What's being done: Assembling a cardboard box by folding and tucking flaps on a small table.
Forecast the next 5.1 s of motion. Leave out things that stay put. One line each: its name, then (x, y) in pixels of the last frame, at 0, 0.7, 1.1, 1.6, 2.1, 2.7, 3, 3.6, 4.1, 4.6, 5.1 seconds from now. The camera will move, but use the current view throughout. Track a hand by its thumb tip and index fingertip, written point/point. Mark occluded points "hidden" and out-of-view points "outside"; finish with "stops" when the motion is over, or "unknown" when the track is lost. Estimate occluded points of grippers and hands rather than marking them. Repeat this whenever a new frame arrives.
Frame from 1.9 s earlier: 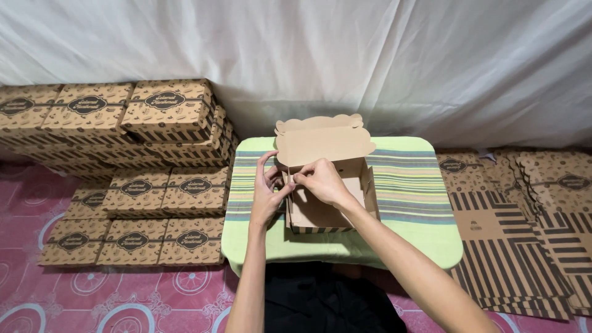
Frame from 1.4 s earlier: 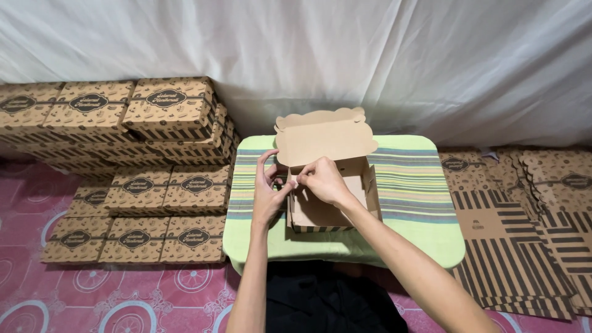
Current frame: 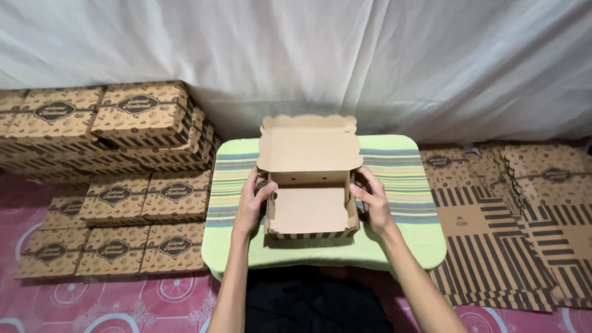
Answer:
left hand: (278, 183)/(267, 162) (321, 192)/(326, 170) (346, 204)/(354, 174) (346, 201)/(349, 179) (347, 200)/(351, 180) (346, 201)/(350, 181) (346, 200)/(351, 181) (346, 201)/(351, 182) (345, 202)/(351, 182) (346, 202)/(351, 190) (346, 202)/(349, 197)
right hand: (349, 186)/(346, 164) (350, 185)/(347, 175) (357, 187)/(356, 168) (362, 188)/(360, 170) (362, 190)/(359, 174) stops

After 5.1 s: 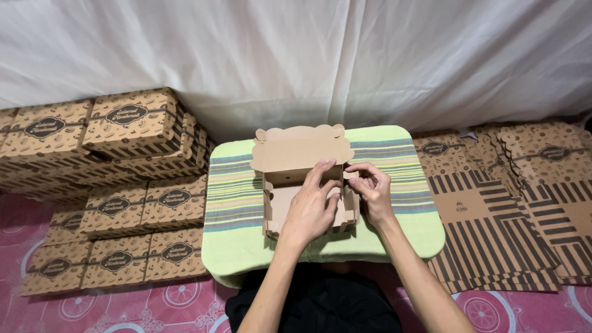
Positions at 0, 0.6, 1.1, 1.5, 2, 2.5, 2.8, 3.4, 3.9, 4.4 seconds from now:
left hand: (337, 196)/(340, 190) (339, 198)/(341, 185) (338, 197)/(341, 182) (338, 198)/(341, 183) (339, 197)/(341, 183) (339, 176)/(337, 179) (339, 180)/(339, 184) stops

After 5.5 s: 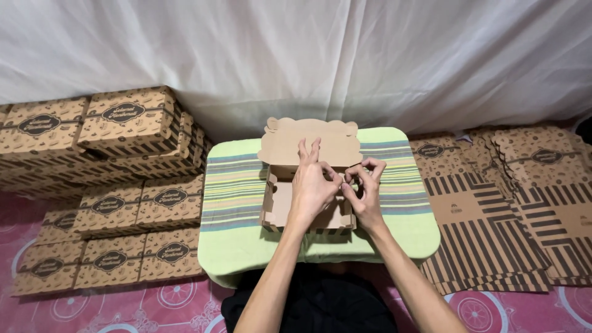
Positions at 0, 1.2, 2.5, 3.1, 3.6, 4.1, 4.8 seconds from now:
brown cardboard box with striped sides and scalloped lid: (308, 177) (310, 173) (303, 185) (281, 158) (279, 171) (283, 171) (296, 182)
left hand: (337, 180)/(335, 181) (267, 169)/(258, 155) (259, 174)/(257, 167) (258, 173)/(258, 165) (322, 206)/(290, 185) (345, 241)/(329, 208) (276, 220)/(271, 209)
right hand: (340, 184)/(348, 181) (345, 178)/(359, 149) (337, 181)/(340, 160) (358, 172)/(352, 154) (332, 198)/(325, 171) (328, 198)/(321, 172) (328, 194)/(327, 183)

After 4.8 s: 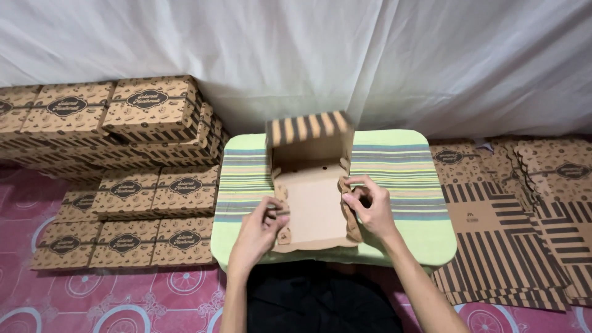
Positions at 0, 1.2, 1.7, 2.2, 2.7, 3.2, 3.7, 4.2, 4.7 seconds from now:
brown cardboard box with striped sides and scalloped lid: (312, 180) (321, 172) stops
left hand: (289, 218)/(285, 206) (283, 230)/(276, 214) (286, 219)/(285, 200) (296, 220)/(295, 192) (344, 215)/(300, 180) (360, 216)/(330, 178) (353, 213)/(329, 181) (305, 212)/(315, 200) (285, 234)/(291, 209)
right hand: (344, 196)/(344, 184) (367, 225)/(363, 216) (365, 222)/(361, 200) (353, 222)/(350, 190) (358, 220)/(347, 192) (359, 209)/(347, 179) (354, 211)/(347, 189) (368, 219)/(358, 203) (353, 225)/(356, 207)

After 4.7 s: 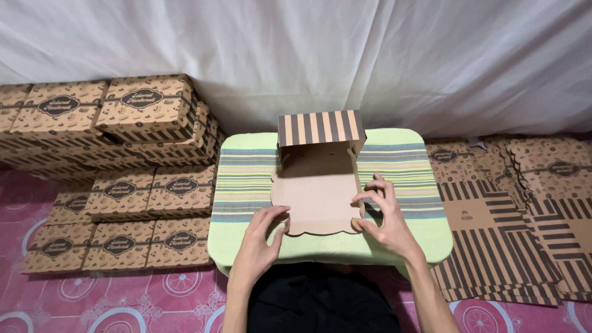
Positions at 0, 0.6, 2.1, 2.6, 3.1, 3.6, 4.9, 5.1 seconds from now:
left hand: (282, 234)/(288, 208) (287, 217)/(282, 202) (287, 208)/(283, 188) (290, 210)/(284, 187) (290, 210)/(284, 186) (289, 209)/(282, 185) stops
right hand: (350, 224)/(353, 206) (359, 225)/(354, 201) (290, 217)/(285, 202) (293, 218)/(288, 206) stops

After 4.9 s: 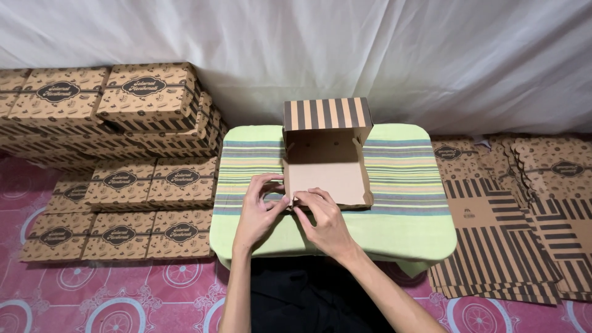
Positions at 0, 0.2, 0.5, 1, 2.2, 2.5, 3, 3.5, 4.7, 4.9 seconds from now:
left hand: (291, 198)/(285, 175) (292, 199)/(284, 175) (291, 199)/(286, 175) (292, 198)/(287, 178) (291, 206)/(290, 200) (288, 206)/(292, 200) (290, 208)/(295, 201) (284, 206)/(289, 198) (360, 205)/(362, 192) (359, 207)/(360, 196)
right hand: (296, 207)/(292, 196) (295, 208)/(290, 199) (294, 207)/(288, 199) (299, 207)/(300, 210) (298, 199)/(299, 208) (300, 201)/(302, 209) (299, 202)/(300, 208) (368, 198)/(368, 188) (365, 199)/(361, 190) (367, 202)/(359, 195)

